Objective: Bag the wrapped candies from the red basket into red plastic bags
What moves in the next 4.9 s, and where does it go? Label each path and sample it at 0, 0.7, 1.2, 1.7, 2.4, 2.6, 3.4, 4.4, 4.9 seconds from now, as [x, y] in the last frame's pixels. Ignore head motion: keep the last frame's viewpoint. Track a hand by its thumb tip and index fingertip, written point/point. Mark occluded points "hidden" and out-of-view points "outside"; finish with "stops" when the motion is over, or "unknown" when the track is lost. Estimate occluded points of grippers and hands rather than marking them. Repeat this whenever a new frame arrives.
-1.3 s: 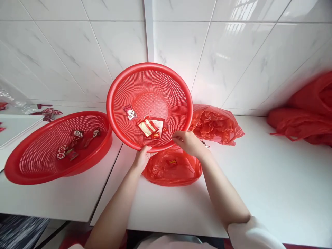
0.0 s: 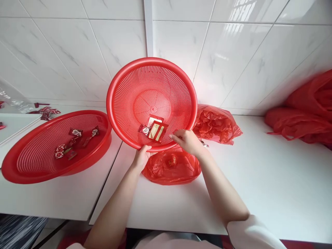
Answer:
small red plastic basket: [152, 104] [162, 109] [161, 106] [151, 105] [163, 107] [167, 108] [146, 101] [154, 107] [162, 107]
pale pink square packet: [155, 120] [160, 127] [160, 127] [154, 126] [164, 126] [167, 126] [154, 124] [158, 130] [162, 132]
red and gold striped snack packet: [157, 131] [176, 124] [176, 126] [170, 124] [182, 131] [186, 134] [169, 128] [173, 132] hidden
dark red candy with white face print: [145, 130] [151, 133] [153, 136] [149, 134] [164, 136] [161, 134] [174, 143] [166, 168] [166, 168]
small red and gold candy: hidden [162, 138] [167, 138] [174, 163] [174, 163] [174, 163] [174, 163] [174, 163] hidden
left hand: [152, 146]/[156, 139] [158, 149]/[161, 146] [156, 148]/[158, 142] [151, 145]/[155, 141] unknown
right hand: [170, 137]/[173, 141] [171, 133]/[169, 131] [170, 138]/[166, 136] [166, 145]/[173, 148] [160, 141]/[161, 138] [165, 134]/[164, 135] [176, 138]/[176, 140] [169, 145]/[161, 141] [168, 138]/[166, 134]

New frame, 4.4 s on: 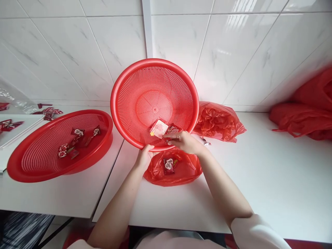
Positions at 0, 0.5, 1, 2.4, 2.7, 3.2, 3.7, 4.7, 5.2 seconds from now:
small red plastic basket: [155, 105] [163, 105] [165, 108] [178, 112] [165, 106] [154, 102] [153, 101] [161, 105] [149, 112]
pale pink square packet: [159, 129] [163, 130] [164, 134] [179, 166] stops
red and gold striped snack packet: [174, 130] hidden hidden [189, 140] [181, 136] [169, 130] [169, 131] [172, 144] [182, 126]
small gold wrapped candy: hidden hidden hidden hidden [166, 138] [174, 134] [173, 135] [156, 153] [148, 161]
left hand: [155, 146]/[159, 141] [159, 149]/[160, 146] [158, 148]/[159, 147] [165, 153]/[162, 155] [159, 148]/[161, 146] [153, 145]/[156, 142] [153, 145]/[155, 141] [151, 144]/[152, 143] [140, 140]/[144, 137]
right hand: [170, 143]/[162, 139] [169, 136]/[168, 132] [169, 135]/[163, 135] [168, 142]/[164, 143] [169, 139]/[163, 137] [177, 137]/[172, 134] [175, 140]/[172, 135] [178, 150]/[166, 138] [181, 130]/[178, 125]

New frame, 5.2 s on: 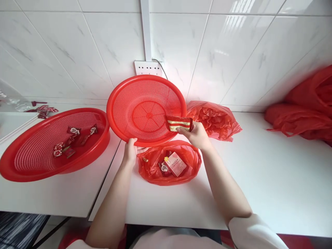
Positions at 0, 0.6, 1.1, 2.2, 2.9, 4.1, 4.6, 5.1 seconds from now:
small red plastic basket: [146, 111] [139, 118] stops
red plastic bag: [169, 163] [169, 163] [169, 163] [169, 163] [169, 163] [172, 164] [173, 165] [185, 177]
red and gold striped snack packet: [179, 124] [180, 127] [176, 129] [171, 166] [173, 154] [178, 169] [178, 169] hidden
left hand: [138, 138]/[141, 136] [131, 136]/[134, 136] [135, 137]/[142, 140] unknown
right hand: [178, 129]/[175, 124] [178, 129]/[178, 126] [177, 133]/[172, 129] [175, 161]/[173, 161] [180, 155]/[177, 155] [196, 164]/[196, 151] [211, 148]/[206, 144] [231, 117]/[229, 110]

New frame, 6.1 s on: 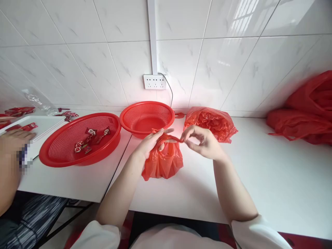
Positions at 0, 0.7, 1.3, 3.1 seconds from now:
red plastic bag: [163, 158] [171, 160] [171, 150] [323, 168]
left hand: [164, 129]/[173, 131] [167, 143]/[174, 133] [144, 139]/[149, 130] [90, 159]/[80, 166]
right hand: [186, 142]/[184, 142] [176, 134]/[170, 131] [199, 131]/[197, 134] [191, 135]/[189, 123]

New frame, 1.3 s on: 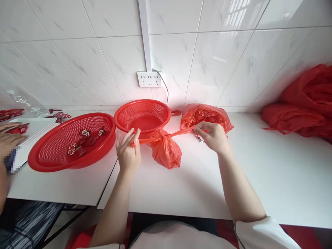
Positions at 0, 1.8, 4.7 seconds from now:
red plastic bag: [167, 150] [316, 160] [316, 160]
bunch of wrapped candies: [85, 141] [84, 142] [148, 117]
left hand: [138, 140]/[143, 130] [83, 163]/[73, 170] [138, 143]/[137, 140]
right hand: [195, 129]/[194, 132] [187, 134]/[185, 121] [201, 121]/[199, 121]

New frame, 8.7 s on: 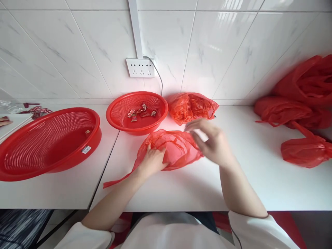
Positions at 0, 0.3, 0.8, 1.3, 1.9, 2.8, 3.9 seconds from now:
small red plastic basket: [137, 112] [137, 112] [137, 112] [137, 112] [141, 109] [151, 103] [149, 105]
red plastic bag: [169, 150] [161, 155] [164, 158] [160, 155] [159, 153] stops
bunch of wrapped candies: [141, 113] [141, 113] [141, 113] [141, 113] [144, 103] [158, 129] [158, 129]
left hand: [169, 163]/[165, 153] [155, 157]/[151, 158] [149, 167]/[161, 153] [149, 161]/[152, 147] [140, 136]/[140, 136] [148, 141]/[154, 137] [146, 140]/[151, 136]
right hand: [189, 137]/[182, 133] [178, 156]/[181, 153] [170, 152]/[166, 150] [174, 164]/[166, 143] [167, 127]/[165, 127] [158, 149]/[155, 132] [161, 130]/[159, 129]

